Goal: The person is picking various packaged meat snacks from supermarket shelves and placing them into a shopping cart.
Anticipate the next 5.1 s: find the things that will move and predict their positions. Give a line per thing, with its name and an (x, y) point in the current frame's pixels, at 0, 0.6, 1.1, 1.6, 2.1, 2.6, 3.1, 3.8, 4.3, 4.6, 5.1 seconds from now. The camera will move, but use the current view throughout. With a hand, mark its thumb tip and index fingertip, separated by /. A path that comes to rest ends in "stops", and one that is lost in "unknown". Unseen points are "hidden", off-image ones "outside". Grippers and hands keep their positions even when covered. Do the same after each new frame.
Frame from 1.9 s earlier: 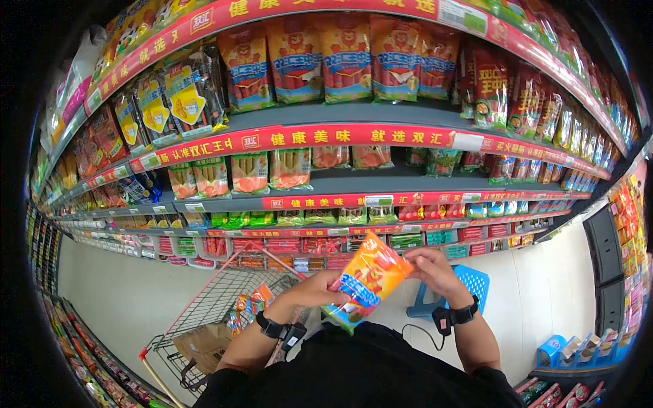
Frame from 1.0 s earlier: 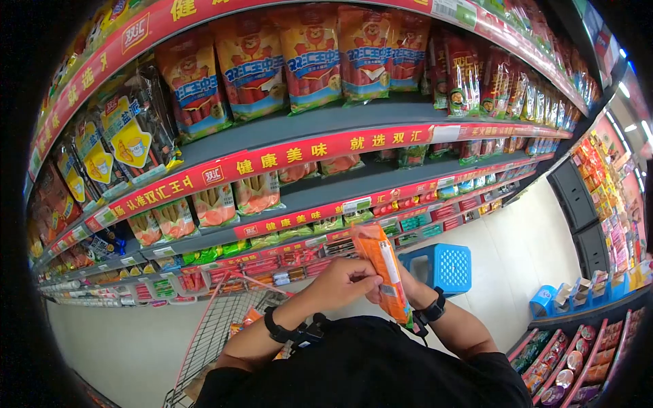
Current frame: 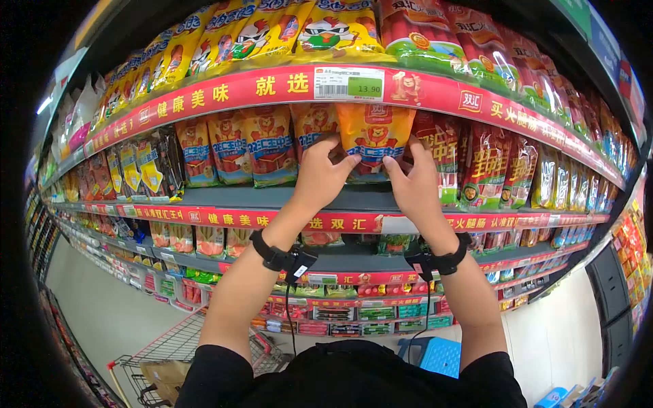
wire shopping cart with red trim: (189, 362) (189, 362) (189, 362) (189, 362) (189, 362) (189, 362) (189, 385) (182, 396) (183, 390) (187, 385) (193, 386)
left hand: (358, 160)/(352, 144) (349, 163)/(344, 148) (279, 167)/(276, 159) (273, 165)/(266, 124) (233, 218)/(235, 198) (227, 356)/(228, 348) outside outside outside outside outside
right hand: (391, 162)/(401, 138) (376, 189)/(376, 162) (320, 194)/(319, 168) (286, 204)/(294, 180) (283, 233)/(280, 196) (281, 319)/(271, 297) (295, 407)/(292, 402) outside (215, 386)/(216, 387) (222, 369)/(224, 370) (222, 366)/(225, 366)

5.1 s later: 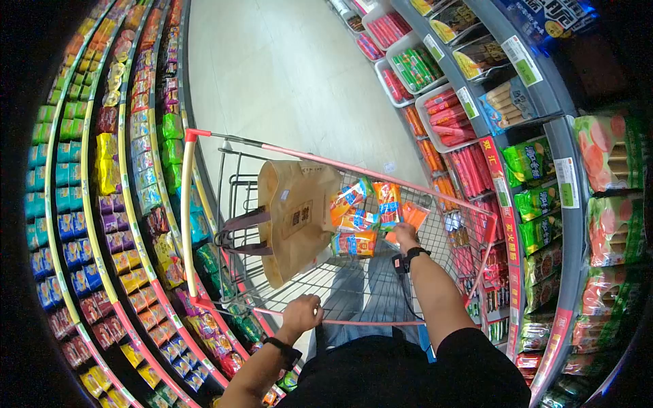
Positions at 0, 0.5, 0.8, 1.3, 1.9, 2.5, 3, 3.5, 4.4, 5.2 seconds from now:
orange and blue sausage pack: (388, 206) (373, 229) (342, 306) (347, 397) outside outside outside (538, 407) outside outside
wire shopping cart with red trim: (332, 233) (286, 306) (249, 380) hidden hidden hidden hidden hidden hidden hidden
left hand: (320, 309)/(316, 307) (314, 319)/(310, 314) (310, 328)/(304, 305) (327, 397)/(335, 388) outside outside outside outside unknown
right hand: (392, 228)/(392, 226) (368, 241)/(370, 240) (339, 333)/(338, 331) outside outside outside outside outside unknown

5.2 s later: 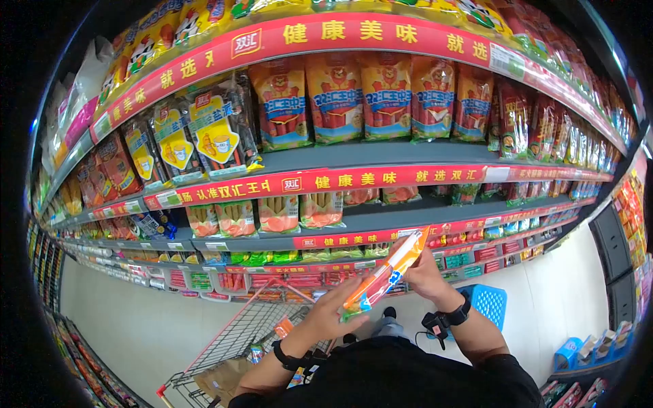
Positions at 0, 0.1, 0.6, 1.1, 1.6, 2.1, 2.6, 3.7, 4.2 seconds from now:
orange and blue sausage pack: (386, 274) (384, 276) (370, 273) (357, 267) (348, 236) (286, 117) (280, 117) (283, 113) (285, 98)
green and pink sausage pack: (400, 195) (400, 195) (400, 195) hidden hidden hidden hidden (401, 202) (374, 206)
left hand: (365, 318)/(360, 277) (362, 316)/(358, 277) (349, 312)/(347, 278) (344, 299)/(347, 288) (336, 257)/(334, 238) (276, 131)/(257, 102) (273, 131)/(262, 96) (288, 148)/(287, 112) (348, 223)/(356, 209)
right hand: (392, 272)/(396, 245) (392, 270)/(396, 239) (381, 262)/(377, 223) (369, 267)/(360, 223) (350, 229)/(348, 189) (303, 152)/(308, 117) (298, 134)/(306, 110) (405, 192)/(409, 176) (372, 201)/(378, 181)

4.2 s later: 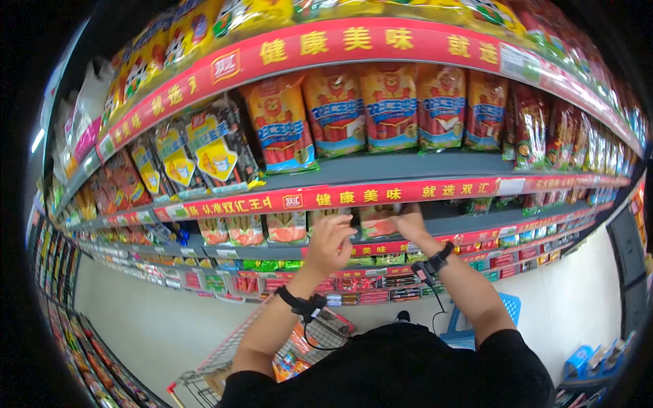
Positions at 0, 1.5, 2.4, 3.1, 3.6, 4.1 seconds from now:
green and pink sausage pack: (380, 221) (368, 227) stops
left hand: (349, 243)/(356, 230) (379, 249)/(380, 227) (447, 185)/(441, 174) (419, 187)/(411, 177) (413, 188)/(405, 179) (471, 206)/(459, 195)
right hand: (378, 216)/(384, 195) (485, 196)/(499, 180) (488, 191)/(491, 180) (479, 197)/(481, 183) (477, 192)/(475, 187) (490, 199)/(492, 186)

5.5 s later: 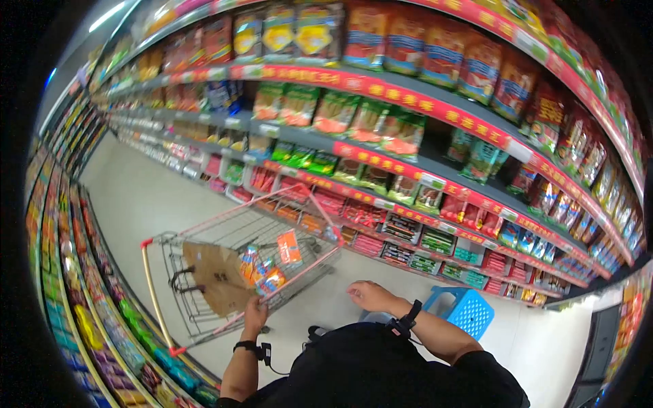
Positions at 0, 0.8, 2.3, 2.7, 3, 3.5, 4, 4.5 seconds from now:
orange and blue sausage pack: hidden (235, 284) (257, 270) (260, 271) (257, 277) (233, 277) (274, 276) (383, 253)
wire shopping cart with red trim: (243, 267) (228, 281) (226, 258) (227, 259) (224, 263) (223, 274) (230, 264) (241, 241)
left hand: (266, 306)/(262, 297) (241, 329)/(239, 322) (233, 296)/(232, 297) (235, 297)/(234, 299) (233, 299)/(232, 301) (232, 307)/(232, 312) (239, 295)/(241, 299) (359, 255)/(361, 245)
right hand: (353, 297)/(350, 292) (276, 309)/(276, 306) (274, 275)/(276, 274) (274, 273)/(278, 276) (271, 277)/(273, 279) (259, 279)/(260, 285) (301, 280)/(302, 287) (399, 288)/(396, 290)

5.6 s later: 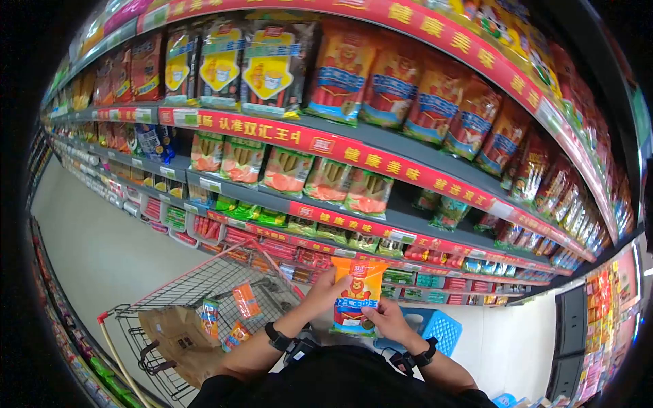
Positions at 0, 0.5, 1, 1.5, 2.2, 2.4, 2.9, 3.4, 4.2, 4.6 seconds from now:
orange and blue sausage pack: (357, 297) (342, 299) (369, 266) (391, 264) (379, 221) (382, 177) (392, 86) (389, 84) (386, 92) (386, 92)
left hand: (350, 278)/(354, 273) (336, 291)/(339, 280) (382, 257)/(377, 246) (399, 242)/(393, 253) (382, 161)/(394, 189) (388, 119)/(396, 134) (419, 81)/(405, 43) (417, 100)/(434, 76) (402, 171)/(414, 141) (284, 325)/(281, 315)
right hand: (365, 305)/(361, 302) (353, 286)/(352, 278) (386, 267)/(376, 257) (416, 245)/(395, 239) (419, 214)/(407, 199) (429, 186)/(430, 154) (443, 93)/(451, 90) (436, 106)/(442, 82) (424, 178)/(423, 162) (389, 313)/(396, 315)

